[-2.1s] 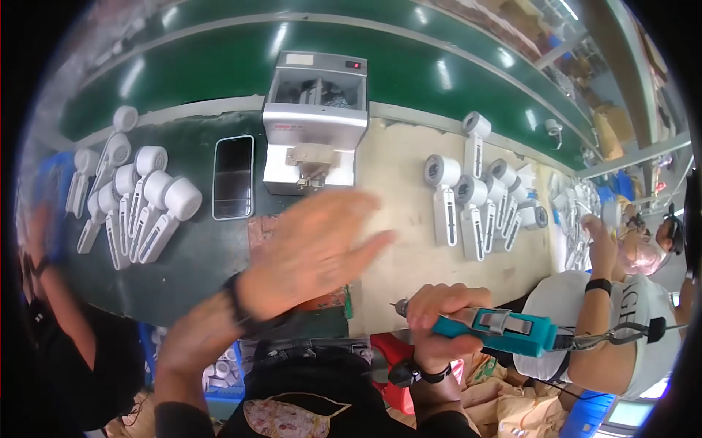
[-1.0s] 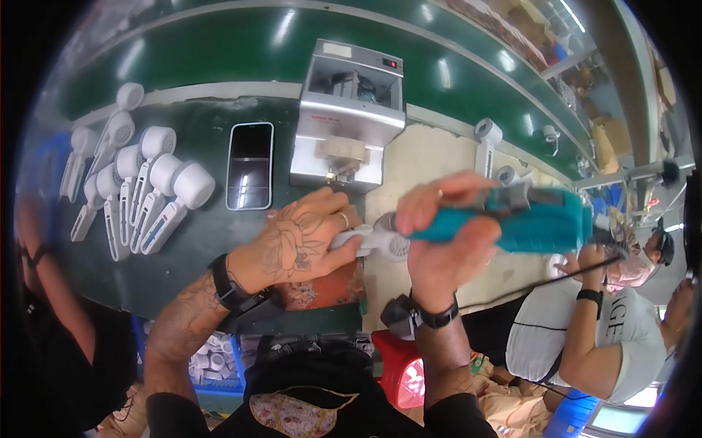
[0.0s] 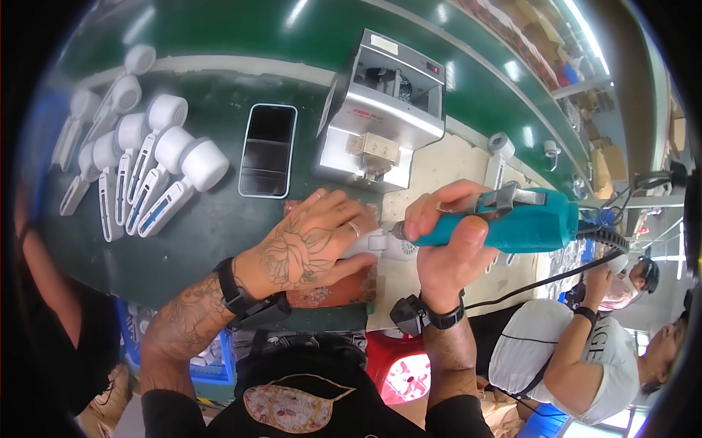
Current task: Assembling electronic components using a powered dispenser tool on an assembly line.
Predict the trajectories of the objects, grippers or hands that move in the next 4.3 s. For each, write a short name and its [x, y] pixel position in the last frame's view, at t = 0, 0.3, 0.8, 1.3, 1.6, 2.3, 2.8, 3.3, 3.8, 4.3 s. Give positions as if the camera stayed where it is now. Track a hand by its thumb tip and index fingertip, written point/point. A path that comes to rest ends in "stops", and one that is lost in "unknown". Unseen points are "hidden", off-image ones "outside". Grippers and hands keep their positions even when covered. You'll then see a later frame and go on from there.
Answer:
teal electric screwdriver: [499, 223] [486, 227] [501, 210] [475, 150] [506, 258] [482, 238] [503, 352] [494, 286] [488, 203] [499, 237]
white handheld fan: [373, 243] [370, 245] [375, 243] [373, 242] [376, 240] [369, 239] [96, 189] [54, 208] stops
smartphone in a light case: [268, 151] [268, 151] [268, 151] [268, 151] [268, 151] [268, 151] [268, 151] [268, 151] [272, 122] [270, 137]
left hand: [365, 261]/[367, 225] [365, 263]/[370, 227] [367, 258]/[371, 221] [362, 256]/[369, 223] [364, 251]/[366, 226] [360, 246]/[369, 219] [97, 220]/[84, 194] [291, 155]/[242, 138] [285, 125]/[283, 95] [246, 118]/[288, 112]
right hand: [483, 237]/[445, 191] [464, 231]/[433, 200] [482, 212]/[440, 179] [447, 139]/[417, 134] [493, 271]/[451, 219] [442, 237]/[424, 225] [516, 361]/[489, 324] [480, 287]/[463, 263] [467, 195]/[466, 184] [486, 228]/[477, 204]

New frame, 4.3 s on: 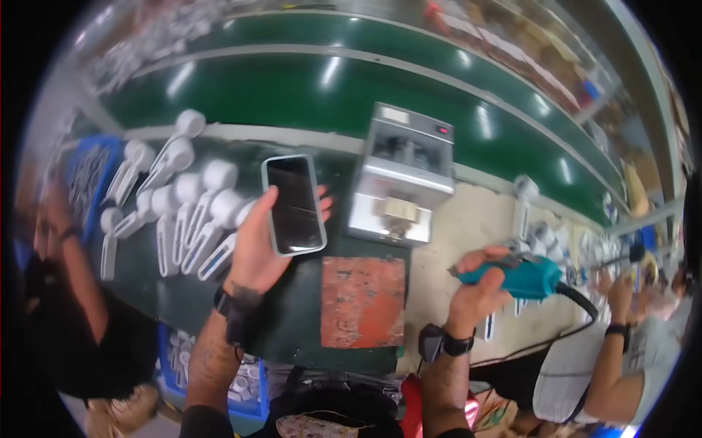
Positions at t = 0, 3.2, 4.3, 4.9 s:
teal electric screwdriver: [513, 278] [489, 287] [494, 289] [486, 295]
smartphone in a light case: [294, 205] hidden [323, 205] [306, 190]
right hand: [497, 271]/[491, 248] [464, 298]/[458, 256] [481, 301]/[480, 245] [486, 309]/[481, 253]

